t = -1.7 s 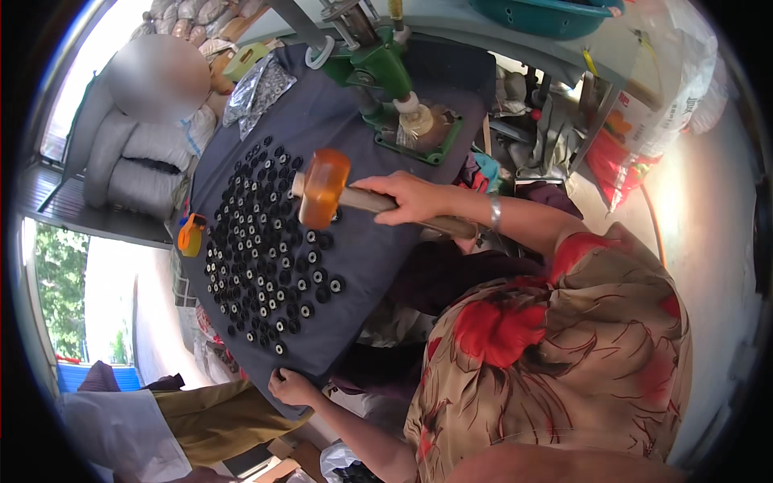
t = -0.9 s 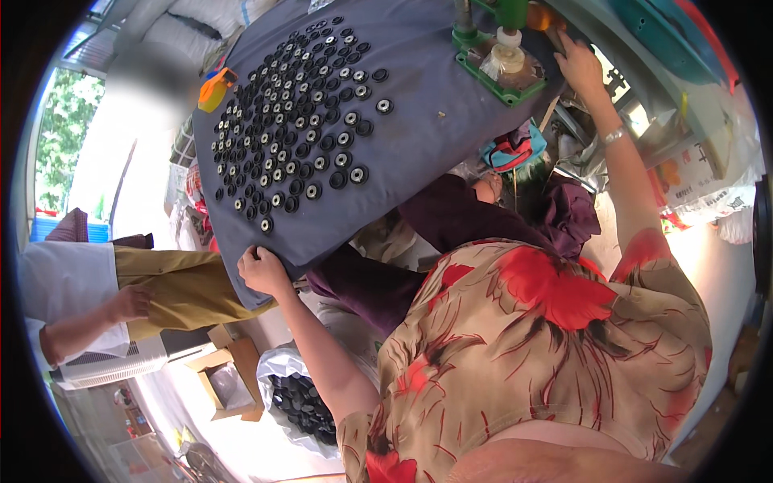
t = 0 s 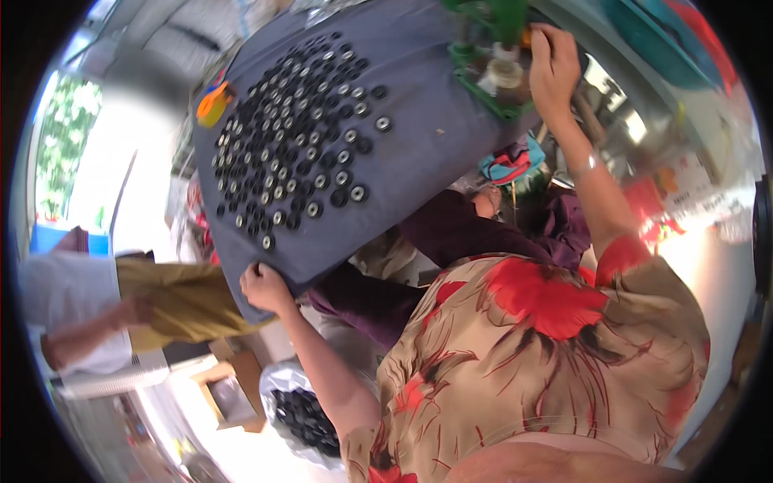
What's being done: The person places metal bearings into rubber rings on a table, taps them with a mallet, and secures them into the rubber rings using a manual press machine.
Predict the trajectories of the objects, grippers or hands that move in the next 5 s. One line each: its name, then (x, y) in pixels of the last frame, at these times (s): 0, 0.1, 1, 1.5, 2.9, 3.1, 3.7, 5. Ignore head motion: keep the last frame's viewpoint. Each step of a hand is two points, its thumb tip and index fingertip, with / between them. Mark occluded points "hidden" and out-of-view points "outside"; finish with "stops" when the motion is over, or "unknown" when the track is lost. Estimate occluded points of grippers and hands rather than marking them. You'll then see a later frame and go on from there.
green manual press machine: (501, 18) (501, 18) (501, 18) (501, 18) (501, 18) (501, 18) (494, 11) (444, 30)
right hand: (539, 32)/(531, 27) (447, 111)/(437, 100) (409, 143)/(409, 142) (411, 141)/(410, 140) (408, 155)/(407, 154) (410, 151)/(410, 149) (496, 42)/(490, 33) (422, 59)/(431, 49)

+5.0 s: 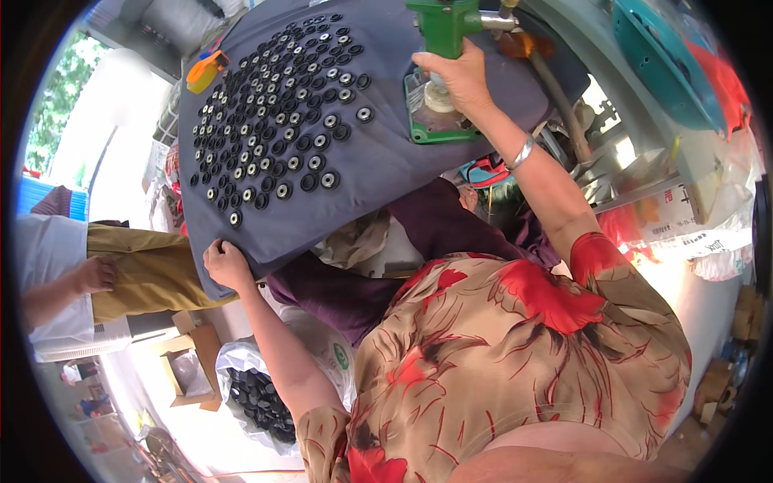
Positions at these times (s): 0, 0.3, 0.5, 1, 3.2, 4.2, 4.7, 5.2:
left hand: (222, 244)/(220, 240) (220, 247)/(217, 243) (251, 220)/(242, 211) (328, 193)/(318, 177) (341, 191)/(329, 177) stops
right hand: (417, 54)/(428, 46) (417, 56)/(425, 42) (416, 59)/(426, 43) (417, 62)/(428, 44) (427, 62)/(435, 45) (431, 63)/(437, 46) stops

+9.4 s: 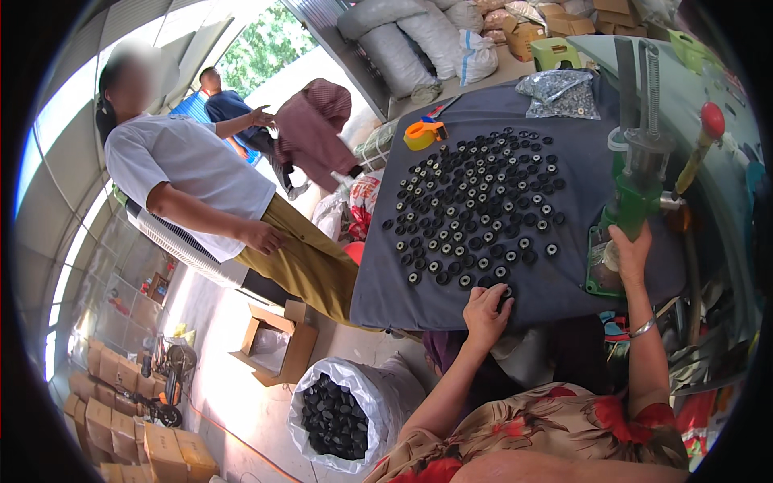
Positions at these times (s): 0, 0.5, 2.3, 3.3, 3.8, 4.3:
right hand: (612, 225)/(622, 207) (613, 226)/(622, 207) (614, 225)/(623, 208) (603, 227)/(620, 208) (618, 229)/(630, 210) (646, 250)/(667, 205)

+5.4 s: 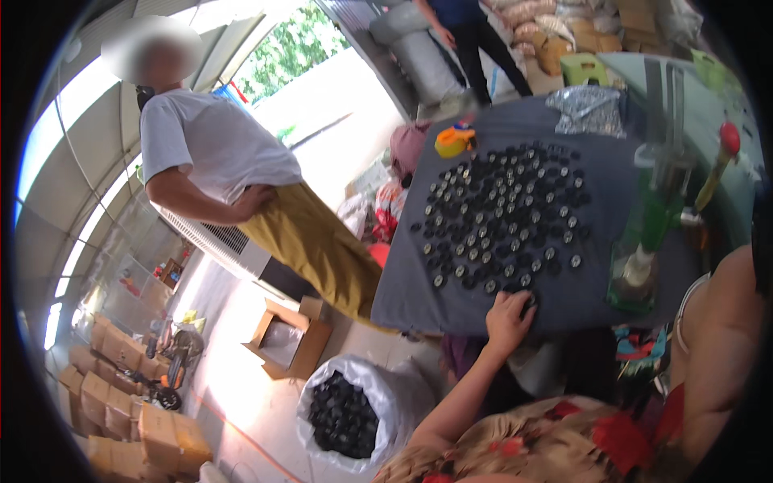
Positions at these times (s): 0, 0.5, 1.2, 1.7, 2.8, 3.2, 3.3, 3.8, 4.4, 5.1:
left hand: (531, 308)/(528, 293) (530, 319)/(526, 309) (530, 312)/(526, 298) stops

